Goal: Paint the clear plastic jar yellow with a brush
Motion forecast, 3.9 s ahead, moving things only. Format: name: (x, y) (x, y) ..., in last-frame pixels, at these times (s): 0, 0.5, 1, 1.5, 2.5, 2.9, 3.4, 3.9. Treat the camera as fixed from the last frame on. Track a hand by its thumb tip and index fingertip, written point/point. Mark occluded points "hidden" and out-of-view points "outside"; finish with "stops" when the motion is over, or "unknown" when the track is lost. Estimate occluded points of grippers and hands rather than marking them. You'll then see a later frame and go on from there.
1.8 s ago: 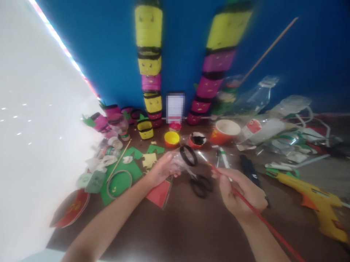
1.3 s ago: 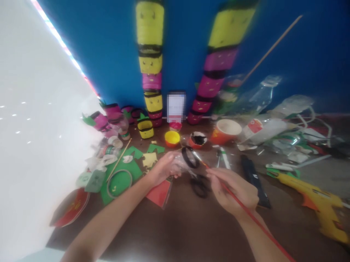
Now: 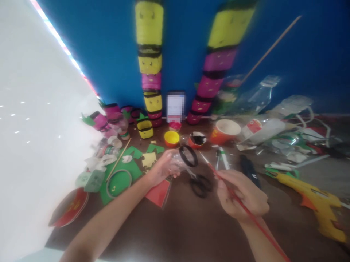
red-handled paintbrush: (242, 205) (235, 206) (235, 206) (242, 208) (244, 206) (238, 206) (237, 207) (239, 212)
left hand: (170, 153)/(178, 151) (169, 151)/(183, 157) (169, 152)/(183, 157) (169, 150)/(183, 156) (169, 151)/(183, 157) (170, 152)/(182, 157) (172, 154)/(180, 157) (173, 155)/(181, 155)
right hand: (222, 179)/(216, 177) (215, 181)/(208, 178) (216, 181)/(208, 178) (219, 181)/(213, 180) (223, 180)/(215, 179) (218, 180)/(213, 179) (216, 182)/(210, 181) (220, 186)/(213, 187)

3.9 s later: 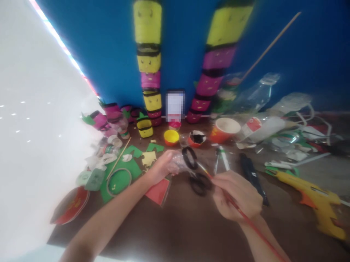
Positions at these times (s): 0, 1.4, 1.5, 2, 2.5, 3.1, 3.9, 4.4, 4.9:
clear plastic jar with black rim: (183, 161) (181, 163) (181, 163) (180, 163) (179, 158) (149, 148) (162, 145) (146, 140) (149, 154)
red-handled paintbrush: (238, 209) (233, 208) (241, 206) (237, 205) (256, 206) (248, 199) (237, 203) (234, 201) (233, 203)
left hand: (172, 153)/(180, 153) (168, 149)/(182, 161) (168, 149)/(182, 161) (168, 150)/(184, 161) (165, 147)/(179, 156) (155, 147)/(157, 155) (151, 147)/(166, 145) (149, 149)/(149, 137) (154, 159)/(148, 149)
right hand: (219, 184)/(212, 184) (213, 182)/(207, 180) (219, 181)/(213, 180) (214, 179)/(208, 178) (234, 180)/(226, 176) (223, 168)/(219, 163) (216, 168)/(213, 163) (215, 168)/(212, 163) (216, 171)/(214, 165)

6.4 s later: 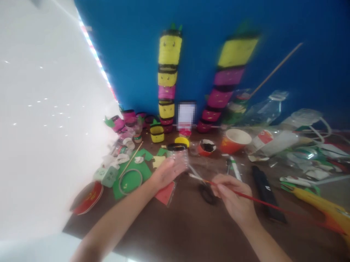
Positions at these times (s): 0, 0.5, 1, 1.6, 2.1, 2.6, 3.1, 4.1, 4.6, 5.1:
clear plastic jar with black rim: (178, 156) (176, 154) (176, 155) (178, 154) (183, 159) (184, 163) (182, 160) (182, 159) (176, 153) (170, 154)
red-handled paintbrush: (249, 197) (253, 184) (276, 186) (266, 189) (262, 186) (263, 189) (263, 189) (258, 183) (258, 182) (258, 178)
left hand: (173, 161)/(182, 154) (167, 154)/(179, 155) (166, 154)/(178, 156) (170, 158)/(178, 155) (176, 167)/(181, 153) (186, 174)/(176, 154) (184, 170)/(174, 154) (184, 168)/(172, 149) (174, 160)/(170, 155) (171, 157)/(171, 152)
right hand: (217, 185)/(216, 184) (236, 174)/(233, 173) (247, 172)/(246, 170) (246, 175)/(239, 172) (252, 177)/(244, 175) (252, 180)/(247, 175) (246, 178)/(245, 173) (244, 173)/(241, 175) (243, 173)/(241, 172) (243, 170)/(243, 176)

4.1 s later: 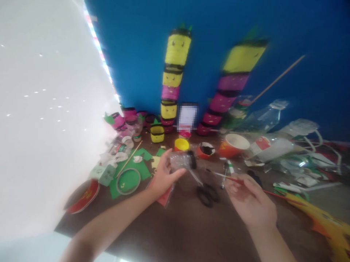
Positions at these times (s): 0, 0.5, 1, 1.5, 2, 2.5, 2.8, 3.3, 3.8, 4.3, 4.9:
clear plastic jar with black rim: (183, 161) (177, 155) (171, 155) (177, 160) (181, 161) stops
red-handled paintbrush: (257, 189) (257, 188) (257, 184) (280, 170) (287, 142) (264, 134) (262, 129) (260, 127) stops
left hand: (184, 170)/(172, 150) (175, 162)/(170, 156) (172, 158)/(172, 154) (185, 169)/(180, 159) (186, 170)/(182, 162) stops
right hand: (244, 179)/(241, 181) (243, 178)/(241, 177) (243, 176)/(242, 181) (276, 165)/(282, 166) (258, 144)/(263, 143) (249, 125)/(253, 138) (247, 119)/(248, 131) (248, 119)/(249, 131) stops

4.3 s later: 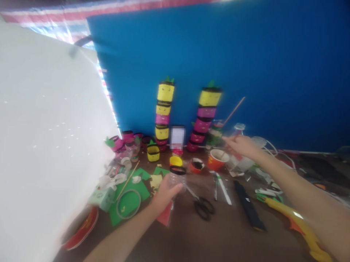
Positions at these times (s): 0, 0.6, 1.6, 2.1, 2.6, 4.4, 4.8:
red-handled paintbrush: (230, 146) (230, 144) (232, 145) (232, 144) (230, 143) hidden (235, 151)

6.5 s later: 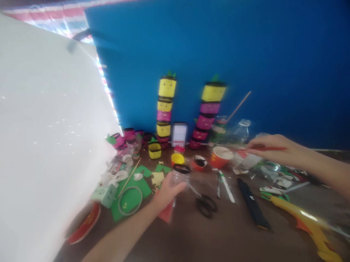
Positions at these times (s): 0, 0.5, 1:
red-handled paintbrush: (256, 149) (248, 148) (241, 146)

